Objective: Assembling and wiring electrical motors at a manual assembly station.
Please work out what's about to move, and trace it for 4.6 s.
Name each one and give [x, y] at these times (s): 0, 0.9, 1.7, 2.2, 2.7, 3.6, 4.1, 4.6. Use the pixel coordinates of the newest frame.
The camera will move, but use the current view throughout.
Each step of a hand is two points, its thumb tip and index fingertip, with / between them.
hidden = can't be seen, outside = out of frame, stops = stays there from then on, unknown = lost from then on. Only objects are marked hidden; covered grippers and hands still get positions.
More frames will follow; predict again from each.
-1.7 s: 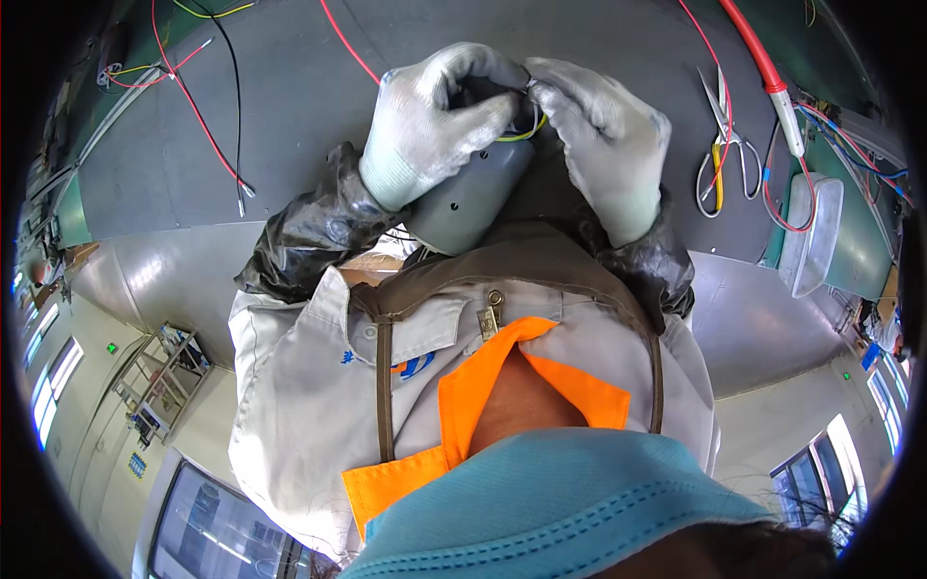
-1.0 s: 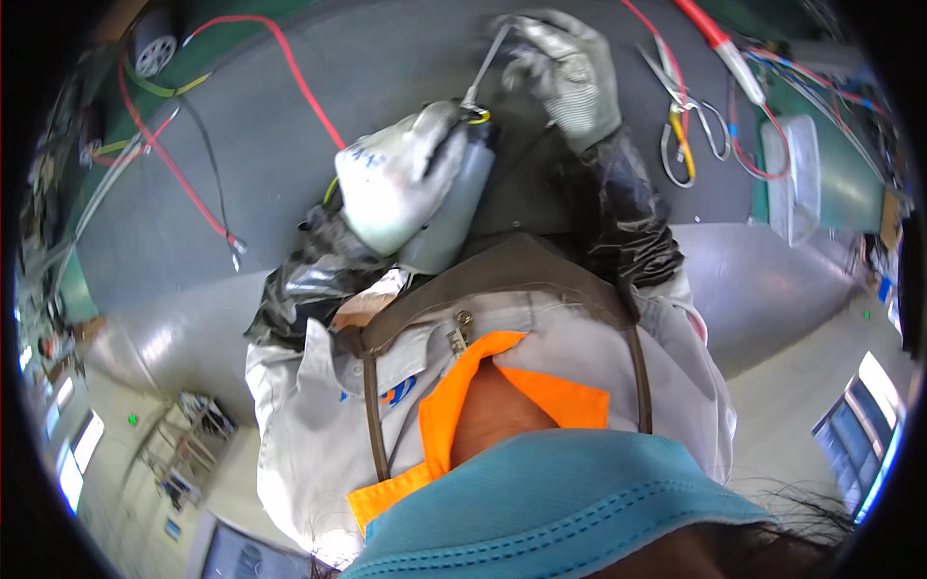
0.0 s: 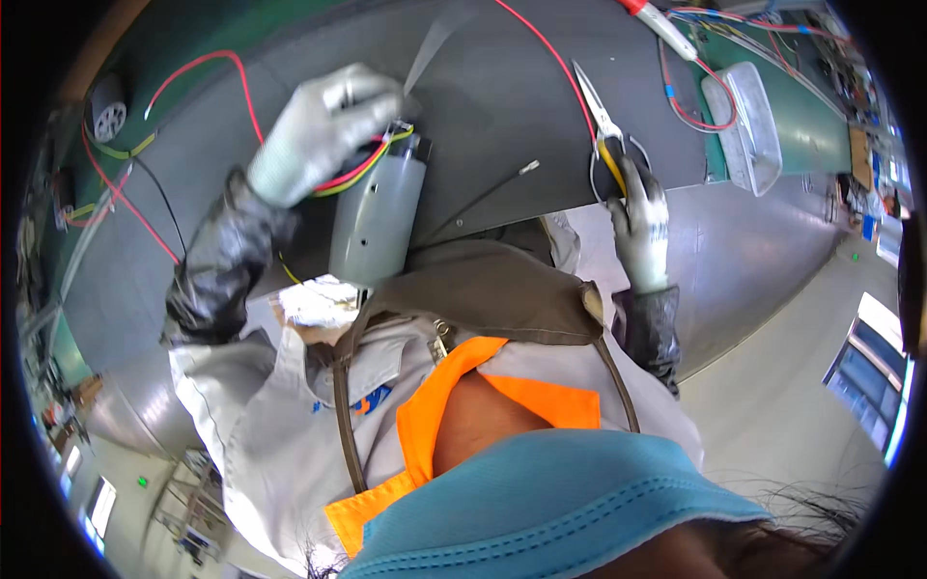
grey cylindrical motor with wires: [380, 210] [380, 210] [380, 210] [380, 210] [305, 150] hidden hidden hidden
scissors with a yellow handle: [607, 133] [610, 100] [479, 152] [574, 101] [600, 103] stops
blue test lead with clip: hidden hidden hidden hidden hidden [633, 4] [478, 167] [440, 140]
white zip tie: [422, 61] [379, 116] [365, 101] [250, 153] stops
left hand: [385, 99]/[398, 95] [363, 74]/[399, 71] [323, 38]/[363, 37] [320, 190]/[321, 122] [327, 208]/[286, 174] [309, 260]/[340, 245] [299, 134]/[340, 109] [331, 117]/[369, 94]
right hand: [618, 197]/[626, 156] [596, 149]/[600, 91] [497, 208]/[486, 131] [572, 137]/[587, 89] [308, 120]/[327, 116] [604, 32]/[593, 26] [410, 157]/[373, 87] [384, 136]/[367, 52]

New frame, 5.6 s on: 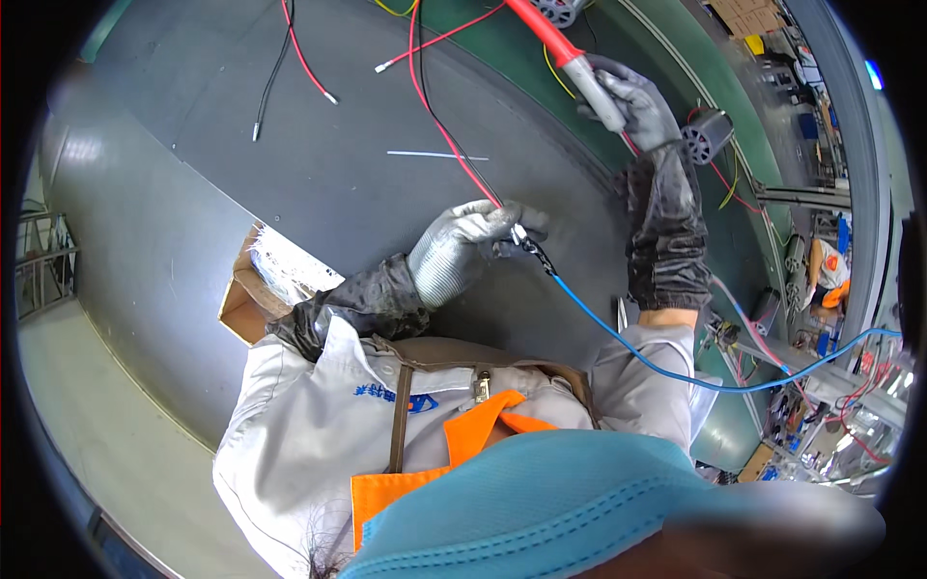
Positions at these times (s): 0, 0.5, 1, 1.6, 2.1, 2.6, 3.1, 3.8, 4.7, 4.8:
grey cylindrical motor with wires: [561, 9] [561, 9] [561, 9] hidden hidden [502, 221] [498, 289] [461, 278] [490, 291] [488, 304]
red and white test probe: [562, 51] [606, 131] [694, 340] stops
blue test lead with clip: [559, 281] [536, 276] [531, 257] [633, 295] [700, 322] stops
left hand: [512, 211]/[534, 226] [492, 225]/[506, 224] [499, 187]/[523, 206] [418, 195]/[425, 165] [465, 176]/[480, 151] [540, 246]/[570, 181] [575, 294]/[600, 254] [490, 259]/[493, 217] [503, 275]/[539, 251] [517, 278]/[550, 250]
right hand: [606, 78]/[588, 64] [630, 158]/[635, 138] [594, 342]/[628, 291] [580, 69]/[604, 46] [534, 40]/[540, 33] [563, 302]/[606, 263] [570, 324]/[583, 293] [591, 328]/[595, 298] [732, 124]/[725, 124] [775, 255]/[773, 228]

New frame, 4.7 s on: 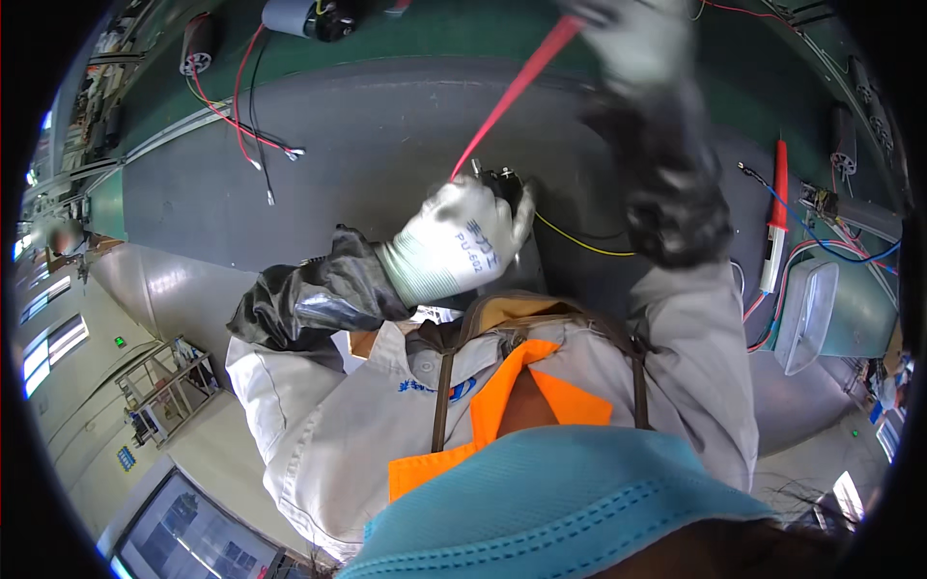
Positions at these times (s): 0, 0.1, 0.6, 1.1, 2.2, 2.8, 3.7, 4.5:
grey cylindrical motor with wires: [514, 239] [517, 254] [471, 247] [504, 276] [483, 254] [486, 258] [465, 308] [481, 320]
white zip tie: hidden hidden hidden hidden hidden hidden [450, 207] [529, 221]
left hand: [488, 227]/[515, 187] [506, 223]/[525, 180] [435, 225]/[420, 205] [448, 255]/[449, 242] [481, 219]/[456, 232] [449, 195]/[456, 214] [443, 218]/[453, 225] [511, 229]/[514, 213]
right hand: outside [782, 56]/[750, 15] [561, 258]/[558, 216] [621, 339]/[611, 313] [395, 368]/[389, 339] [783, 302]/[797, 292] [511, 283]/[480, 261] [534, 232]/[522, 190]

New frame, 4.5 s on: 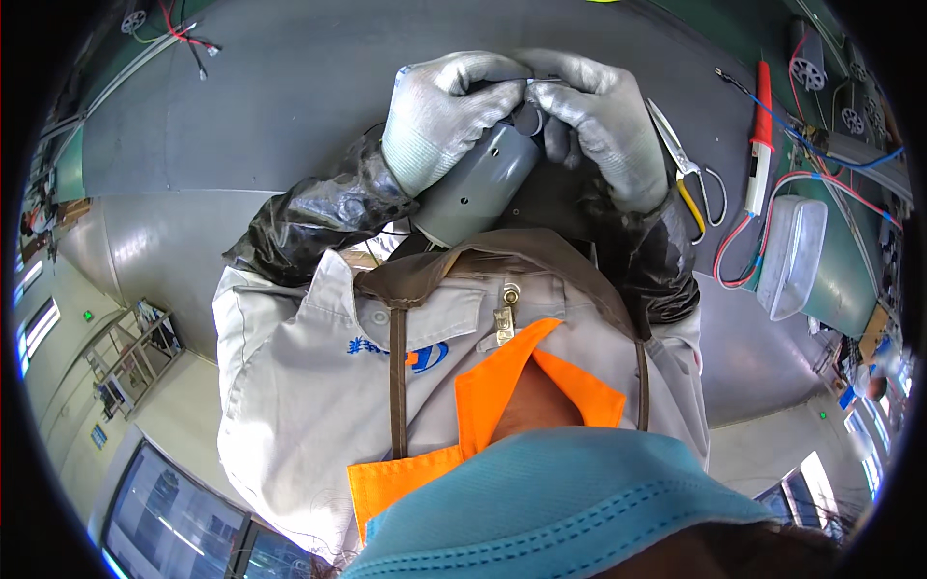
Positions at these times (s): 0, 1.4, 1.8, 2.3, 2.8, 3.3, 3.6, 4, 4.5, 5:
grey cylindrical motor with wires: [478, 181] [496, 177] [496, 178] [496, 178] [496, 178] outside outside stops
scissors with a yellow handle: [685, 166] [685, 166] [662, 225] [605, 159] [659, 142] [665, 141] stops
blue test lead with clip: [753, 98] [753, 98] [753, 98] [753, 98] [753, 98] [753, 98] [753, 98] [545, 128] [628, 236] [620, 212]
white zip tie: [530, 84] [564, 87] [586, 69] [578, 94] hidden hidden hidden hidden hidden hidden
left hand: [511, 90]/[512, 79] [472, 158]/[483, 112] [553, 87]/[561, 79] [629, 73]/[610, 39] [377, 165]/[389, 80] outside outside [380, 178]/[409, 165] [492, 128]/[538, 128] [515, 122]/[560, 117]
right hand: [538, 89]/[521, 56] [620, 50]/[616, 39] [657, 274]/[680, 232] [592, 201]/[618, 138] [620, 182]/[649, 145] outside [684, 121]/[679, 107] [598, 164]/[583, 148] [574, 191]/[573, 115] [572, 167]/[583, 98]

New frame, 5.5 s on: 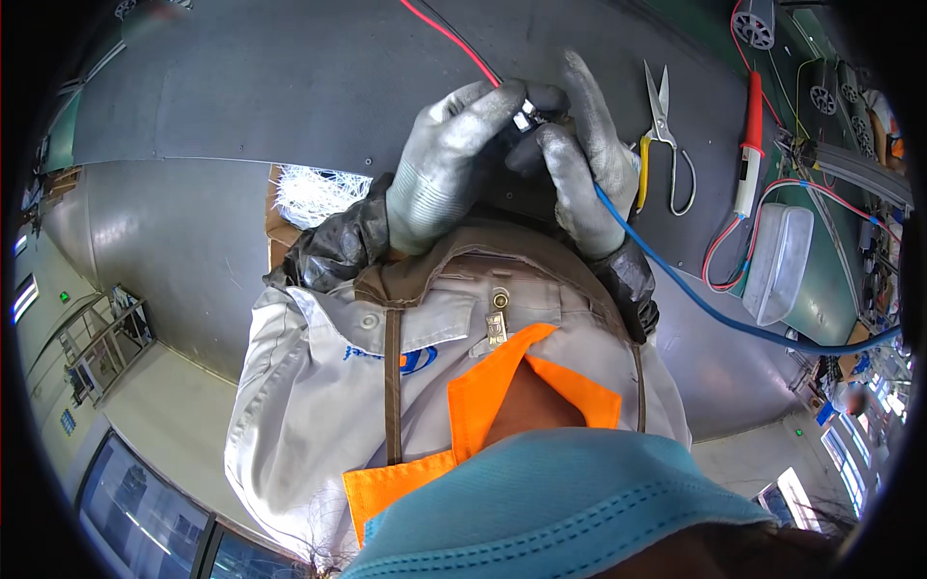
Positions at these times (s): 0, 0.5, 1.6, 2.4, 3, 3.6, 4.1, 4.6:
grey cylindrical motor with wires: hidden hidden hidden hidden outside [527, 129] [461, 84] [432, 133]
red and white test probe: [752, 139] [762, 108] outside [746, 132] stops
blue test lead with clip: [598, 190] [524, 104] [542, 79] [672, 104] [742, 131] stops
left hand: [512, 88]/[554, 99] [443, 60]/[491, 56] [437, 29]/[475, 25] [183, 58]/[162, 85] outside [538, 111]/[553, 35] [483, 36]/[447, 48] [424, 78]/[413, 86]
right hand: [550, 142]/[564, 59] [713, 124]/[731, 108] outside [631, 86]/[615, 78] [668, 84]/[660, 62] [570, 161]/[594, 111] [249, 228]/[277, 216] [765, 267]/[767, 265]

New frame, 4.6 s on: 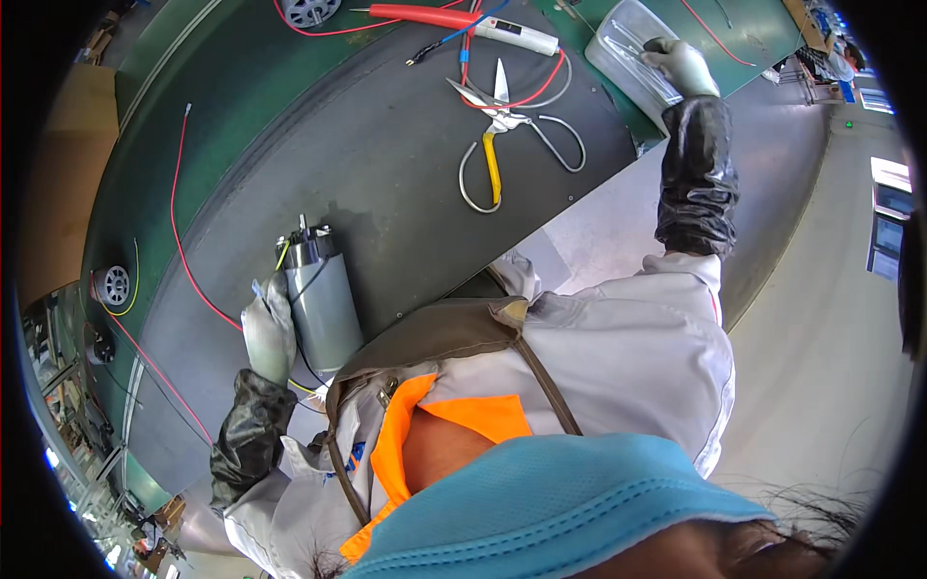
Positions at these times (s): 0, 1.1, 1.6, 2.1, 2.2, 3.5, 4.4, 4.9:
grey cylindrical motor with wires: [322, 301] [311, 289] [327, 290] [332, 288] [333, 285] [339, 262] [348, 268] [349, 269]
scissors with a yellow handle: [503, 120] [503, 120] [503, 120] [503, 120] [503, 120] [503, 120] [503, 120] [550, 145]
white zip tie: hidden [291, 265] [293, 215] [301, 201] [302, 194] [335, 165] [362, 144] [356, 156]
left hand: [275, 283]/[282, 289] [271, 269]/[284, 304] [287, 232]/[291, 226] [297, 234]/[299, 223] [299, 228]/[302, 218] [313, 230]/[300, 214] [320, 259]/[312, 211] [342, 192]/[351, 185]
right hand: [643, 56]/[646, 52] [339, 257]/[315, 252] [305, 200]/[288, 191] [307, 187]/[293, 160] [310, 189]/[292, 165] [335, 123]/[338, 121] [414, 129]/[423, 92] [574, 197]/[577, 149]

